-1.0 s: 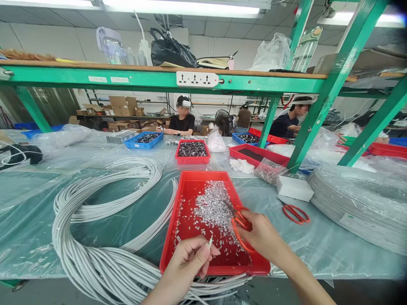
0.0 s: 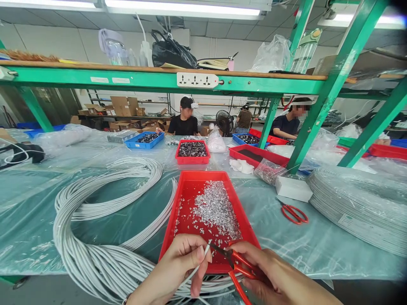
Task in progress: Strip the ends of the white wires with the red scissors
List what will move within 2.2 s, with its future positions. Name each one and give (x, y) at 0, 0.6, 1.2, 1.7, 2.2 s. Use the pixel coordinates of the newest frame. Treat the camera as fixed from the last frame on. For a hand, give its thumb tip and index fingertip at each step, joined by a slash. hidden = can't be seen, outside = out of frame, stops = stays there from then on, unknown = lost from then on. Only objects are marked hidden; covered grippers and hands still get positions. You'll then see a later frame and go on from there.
red-handled scissors: (234, 264) (233, 236) (235, 233) (240, 239) (242, 241)
bunch of white wires: (203, 256) (217, 264) (212, 258) (211, 246) (213, 245)
left hand: (208, 246)/(207, 264) (224, 262)/(221, 268) (217, 251)/(215, 270) (220, 245)/(211, 253) (221, 244)/(211, 252)
right hand: (249, 281)/(229, 250) (224, 239)/(231, 268) (215, 238)/(223, 261) (213, 245)/(216, 250) (215, 243)/(212, 241)

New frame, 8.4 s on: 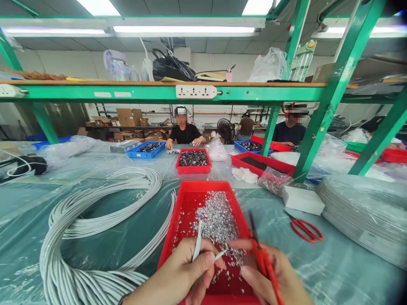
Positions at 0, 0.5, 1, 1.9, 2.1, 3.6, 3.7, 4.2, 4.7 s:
red-handled scissors: (261, 254) (254, 248) (259, 253) (262, 259) (256, 260) (239, 231) (245, 233) (251, 272) (249, 283)
bunch of white wires: (198, 249) (206, 253) (211, 250) (212, 247) (212, 245) hidden (208, 245) (202, 244) (204, 250)
left hand: (219, 247)/(218, 265) (224, 256)/(223, 264) (229, 253)/(219, 259) (231, 253)/(229, 263) (232, 253)/(229, 260) unknown
right hand: (233, 262)/(230, 255) (230, 246)/(228, 259) (225, 247)/(225, 252) (230, 249)/(230, 255) (228, 254)/(236, 263) (230, 235)/(240, 246) (233, 236)/(238, 240) (256, 304)/(237, 250) outside/(237, 265)

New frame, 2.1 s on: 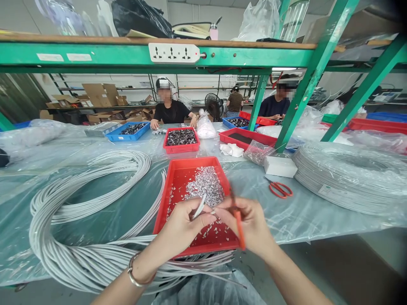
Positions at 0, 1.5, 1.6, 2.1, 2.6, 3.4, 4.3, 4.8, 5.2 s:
red-handled scissors: (237, 217) (224, 197) (229, 199) (233, 227) (231, 234) (230, 235) (227, 239) (253, 211) (231, 219)
bunch of white wires: (199, 211) hidden (196, 211) (191, 211) (192, 216) (187, 215) (189, 227) (185, 230) (192, 230)
right hand: (214, 216)/(220, 221) (216, 201)/(225, 209) (219, 202)/(223, 205) (237, 247)/(222, 212) (236, 257)/(222, 223) (237, 244)/(220, 221) (230, 258)/(218, 231) (233, 210)/(239, 218) (204, 227)/(208, 225)

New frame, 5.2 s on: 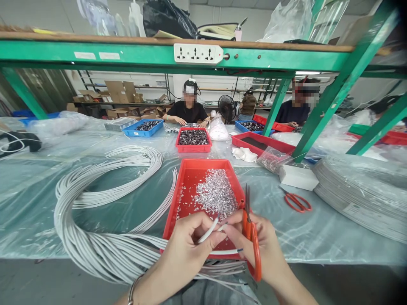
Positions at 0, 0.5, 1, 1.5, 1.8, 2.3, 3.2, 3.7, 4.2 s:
red-handled scissors: (250, 229) (253, 226) (238, 209) (254, 214) (253, 220) (246, 217) (259, 228) (254, 232) (255, 226)
bunch of white wires: (207, 234) (206, 231) (206, 230) (204, 226) (212, 228) (205, 221) (206, 227) (209, 227) (203, 222)
left hand: (222, 230)/(212, 243) (221, 229)/(211, 238) (224, 237)/(219, 246) (222, 230)/(217, 235) (226, 232)/(218, 235) (219, 221)/(215, 224) (223, 227)/(215, 232) (225, 228)/(219, 236) (219, 218)/(215, 224)
right hand: (220, 232)/(225, 231) (224, 226)/(230, 231) (222, 211)/(232, 219) (241, 222)/(240, 203) (235, 236)/(237, 209) (227, 224)/(231, 203) (229, 224)/(229, 223) (220, 230)/(228, 234) (231, 224)/(229, 216)

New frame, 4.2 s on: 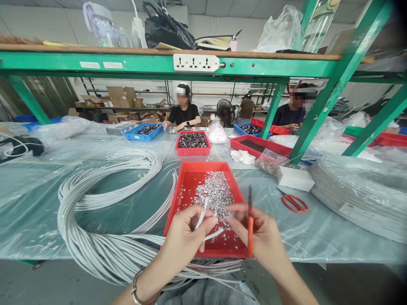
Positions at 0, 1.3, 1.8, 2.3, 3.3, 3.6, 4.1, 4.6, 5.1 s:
red-handled scissors: (250, 224) (240, 231) (243, 234) (256, 246) (257, 259) (258, 263) (255, 284) (257, 285) (246, 266)
bunch of white wires: (201, 220) (199, 217) (200, 216) (200, 223) (200, 235) (195, 233) (196, 252) (195, 255) (207, 268)
left hand: (216, 216)/(213, 223) (216, 213)/(210, 220) (217, 215)/(211, 221) (210, 225)/(216, 236) (208, 236)/(217, 253) (209, 236)/(217, 251) (211, 257)/(217, 269) (205, 251)/(216, 268) (209, 256)/(220, 272)
right hand: (227, 222)/(226, 215) (248, 232)/(235, 218) (250, 237)/(235, 221) (268, 270)/(252, 225) unknown

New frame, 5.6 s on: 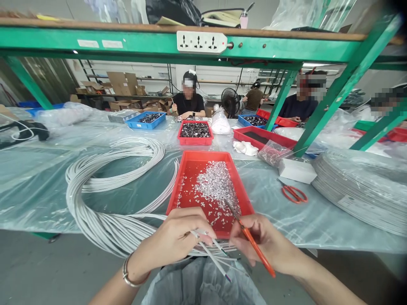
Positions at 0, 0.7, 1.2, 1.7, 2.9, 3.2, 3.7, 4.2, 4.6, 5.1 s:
red-handled scissors: (248, 236) (235, 266) (257, 224) (255, 231) (251, 239) (250, 236) (248, 235) (277, 202) (259, 207) (258, 214)
bunch of white wires: (202, 241) (197, 234) (195, 216) (207, 218) (213, 220) (210, 221) (210, 224) (211, 223) (214, 217) (214, 223)
left hand: (205, 227)/(216, 244) (204, 226)/(212, 240) (208, 215)/(212, 232) (222, 214)/(227, 215) (228, 219)/(219, 225) (221, 215)/(220, 230) (224, 215)/(227, 227) (226, 214)/(227, 228) (228, 213)/(226, 225) (227, 217)/(227, 236)
right hand: (235, 254)/(237, 246) (248, 301)/(226, 251) (253, 241)/(244, 209) (262, 273)/(237, 218) (257, 256)/(238, 228) (258, 250)/(238, 226) (263, 275)/(238, 224) (261, 205)/(260, 210) (228, 208)/(227, 212) (227, 219)/(225, 221)

